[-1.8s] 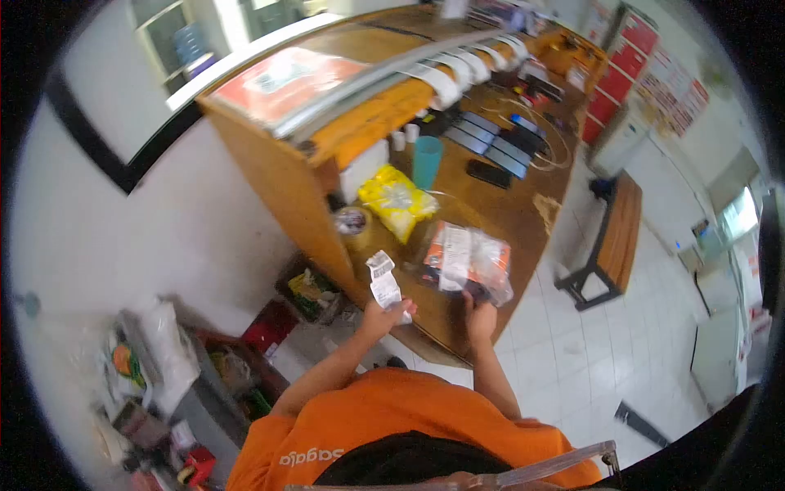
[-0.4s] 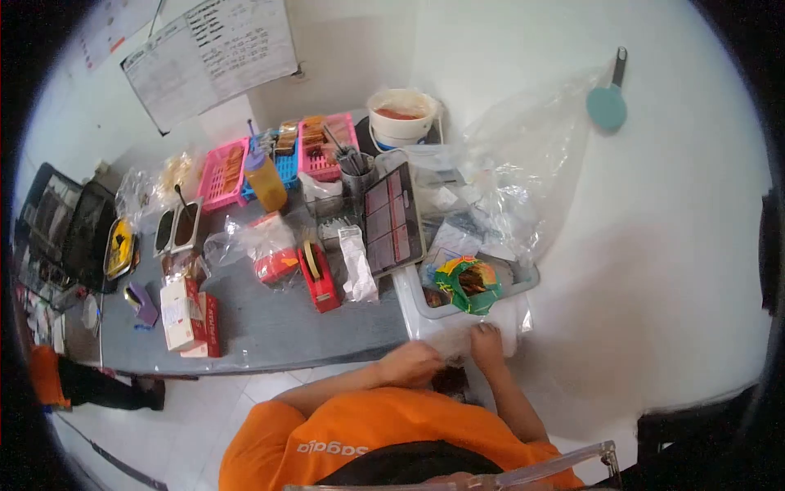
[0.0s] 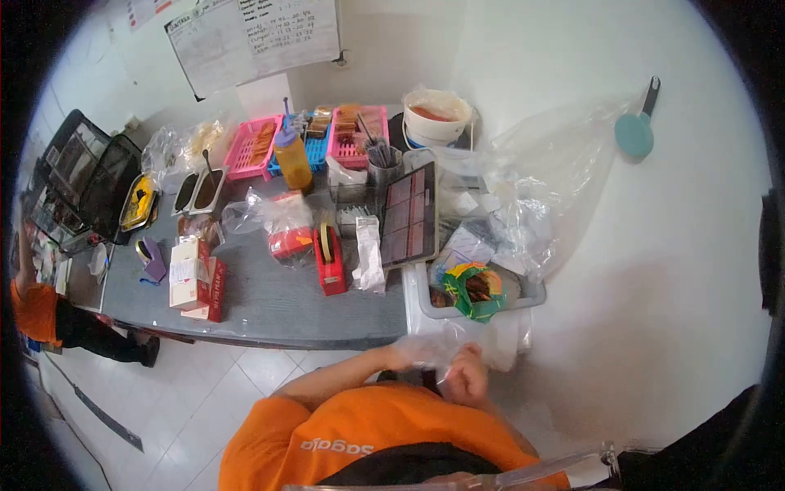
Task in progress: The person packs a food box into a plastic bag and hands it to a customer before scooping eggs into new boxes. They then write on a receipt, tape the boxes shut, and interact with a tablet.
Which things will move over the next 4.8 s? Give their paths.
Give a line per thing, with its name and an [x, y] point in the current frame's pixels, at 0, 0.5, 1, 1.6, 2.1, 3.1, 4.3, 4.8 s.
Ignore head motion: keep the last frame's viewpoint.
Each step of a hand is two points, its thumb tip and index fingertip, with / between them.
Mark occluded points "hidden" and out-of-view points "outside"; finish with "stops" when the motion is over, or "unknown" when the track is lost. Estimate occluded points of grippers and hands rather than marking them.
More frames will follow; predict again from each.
clear plastic carrier bag: [432, 354] [314, 341] [264, 292] [272, 278] [243, 271] [244, 295] [231, 327] [266, 306]
left hand: [433, 364]/[440, 354] [266, 353]/[288, 347] [203, 276]/[208, 269] [256, 286]/[256, 283] [183, 268]/[185, 277] [216, 318]/[198, 302] [169, 317]/[188, 311] [212, 309]/[225, 304]
right hand: [446, 368]/[449, 369] [308, 342]/[304, 323] [328, 300]/[304, 277] [258, 280]/[264, 281] [331, 262]/[346, 247] [341, 233]/[370, 225] [283, 328]/[270, 319] [323, 260]/[342, 246]

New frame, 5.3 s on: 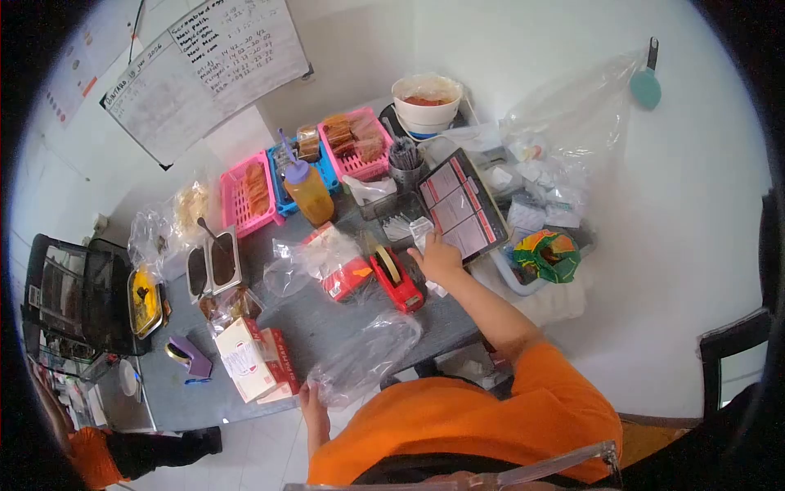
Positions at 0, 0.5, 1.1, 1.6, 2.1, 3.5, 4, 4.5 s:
clear plastic carrier bag: [364, 358] [362, 370] [362, 370] [388, 385] [355, 350] [334, 371] [294, 341] [314, 381]
stack of cream and red food boxes: [254, 360] [254, 360] [260, 375] [362, 364] [358, 362] [344, 369] [332, 345] [318, 361]
left hand: [313, 386]/[314, 378] [276, 402]/[287, 393] [264, 404]/[274, 395] [332, 394]/[336, 387] [317, 364]/[312, 356] [237, 401]/[246, 391] [269, 472]/[278, 386] [316, 490]/[303, 456]
right hand: [411, 251]/[434, 234] [259, 331]/[256, 311] [264, 351]/[272, 339] [403, 338]/[403, 332] [373, 314]/[371, 310] [368, 288]/[359, 294] [212, 289]/[221, 293] [259, 396]/[234, 374]

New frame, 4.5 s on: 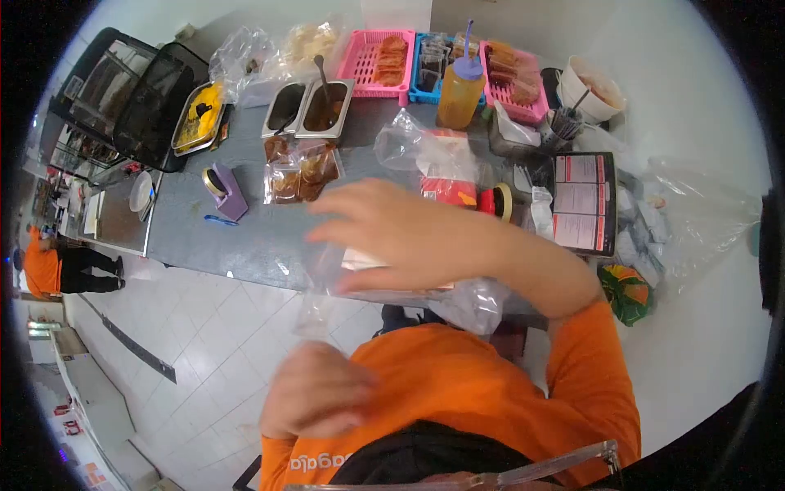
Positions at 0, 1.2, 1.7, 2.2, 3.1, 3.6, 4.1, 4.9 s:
clear plastic carrier bag: [411, 292] [388, 283] [413, 262] [405, 262] [386, 276] [393, 286] [389, 294] [415, 259]
stack of cream and red food boxes: [374, 264] [374, 264] [374, 264] [374, 264] [374, 264] [374, 264] [374, 264] [427, 278]
small clear packet with white napkin: hidden hidden [512, 119] [516, 113] [453, 120] hidden hidden hidden
left hand: [366, 432]/[386, 390] [324, 293]/[331, 283] [297, 311]/[317, 285] [288, 302]/[307, 281] [307, 324]/[315, 294] [305, 336]/[316, 311] [324, 305]/[329, 293] [392, 223]/[402, 223]
right hand: [353, 287]/[328, 243] [451, 311]/[432, 284] [523, 123]/[524, 115] [520, 109]/[525, 108] [440, 193]/[439, 187] [399, 344]/[409, 337] [429, 284]/[420, 274] [483, 306]/[492, 284]

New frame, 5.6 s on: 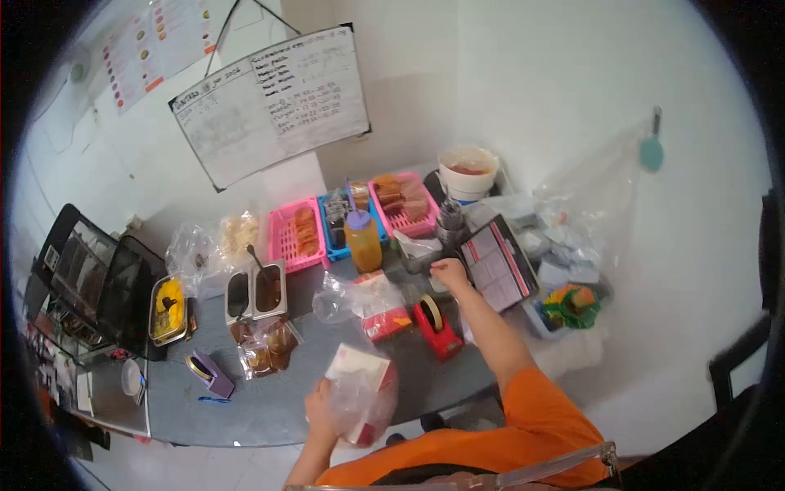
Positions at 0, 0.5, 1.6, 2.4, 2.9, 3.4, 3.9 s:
long white paper receipt: [469, 325] [469, 325] [469, 325] [469, 325] [469, 325] [479, 316] [402, 373]
left hand: [347, 396]/[339, 391] [366, 396]/[364, 400] [363, 396]/[362, 390] [359, 402]/[357, 396] [362, 402]/[359, 400] [340, 389]/[323, 382] [402, 377]/[401, 365]
right hand: [430, 274]/[432, 271] [433, 271]/[436, 271] [369, 416]/[364, 409] [372, 401]/[368, 390] [375, 399]/[370, 393] [485, 337]/[500, 331] [454, 358]/[459, 352]

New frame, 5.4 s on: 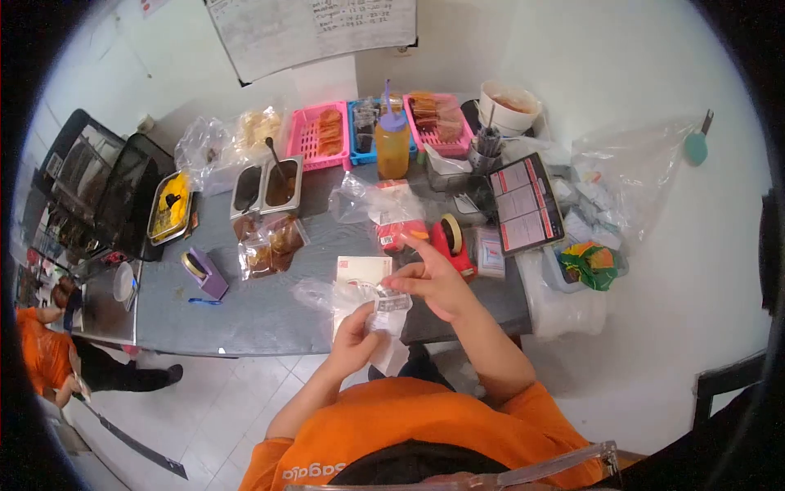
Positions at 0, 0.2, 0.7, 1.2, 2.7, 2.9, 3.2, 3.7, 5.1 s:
long white paper receipt: [389, 329] [369, 310] [369, 316] [367, 319] hidden hidden [578, 482] outside hidden
clear plastic carrier bag: [350, 302] [350, 302] [350, 302] [350, 302] hidden [517, 381] [576, 450] [639, 481] hidden
stack of cream and red food boxes: [364, 298] [364, 298] [364, 298] [364, 298] hidden [516, 407] [560, 484] outside hidden
left hand: [379, 333]/[383, 301] [379, 347]/[380, 322] [377, 360]/[371, 367] [375, 370]/[369, 370] unknown
right hand: [400, 280]/[406, 232] [372, 250]/[387, 208] [370, 261]/[349, 240] [387, 375]/[389, 375] unknown

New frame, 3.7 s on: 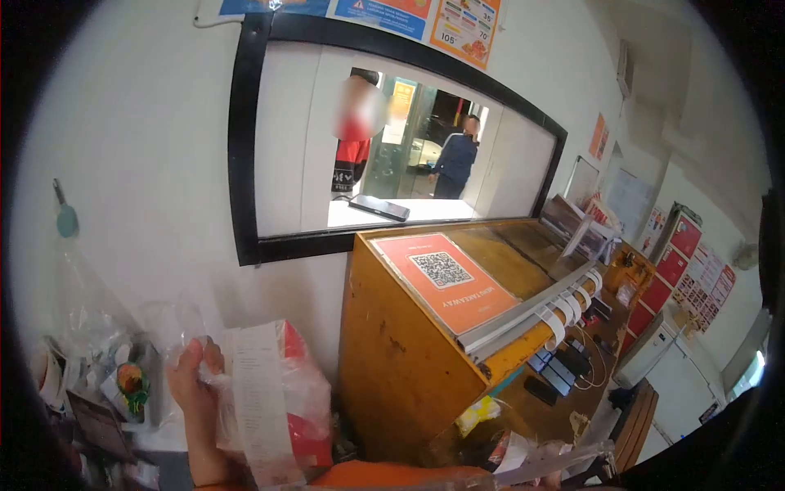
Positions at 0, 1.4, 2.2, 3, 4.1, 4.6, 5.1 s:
long white paper receipt: [260, 399] [433, 237] [463, 255] [444, 201] hidden hidden hidden
clear plastic carrier bag: [272, 395] [420, 239] [430, 250] [415, 203] [415, 203] hidden hidden
stack of cream and red food boxes: [285, 403] [421, 253] [431, 270] [416, 218] [416, 218] hidden hidden
bagged navy and orange boxes: [515, 457] [466, 204] [459, 205] [459, 205] [459, 205] hidden hidden
curled white order slip: [553, 325] [553, 325] [553, 325] [553, 325] [553, 325] [554, 339] [555, 357]
left hand: [189, 342]/[203, 359] [395, 148]/[400, 161] [427, 281]/[403, 237] [406, 225]/[394, 194] unknown
right hand: [568, 463]/[577, 442] [491, 161]/[487, 158] [471, 319]/[459, 268] [457, 249]/[461, 219] unknown

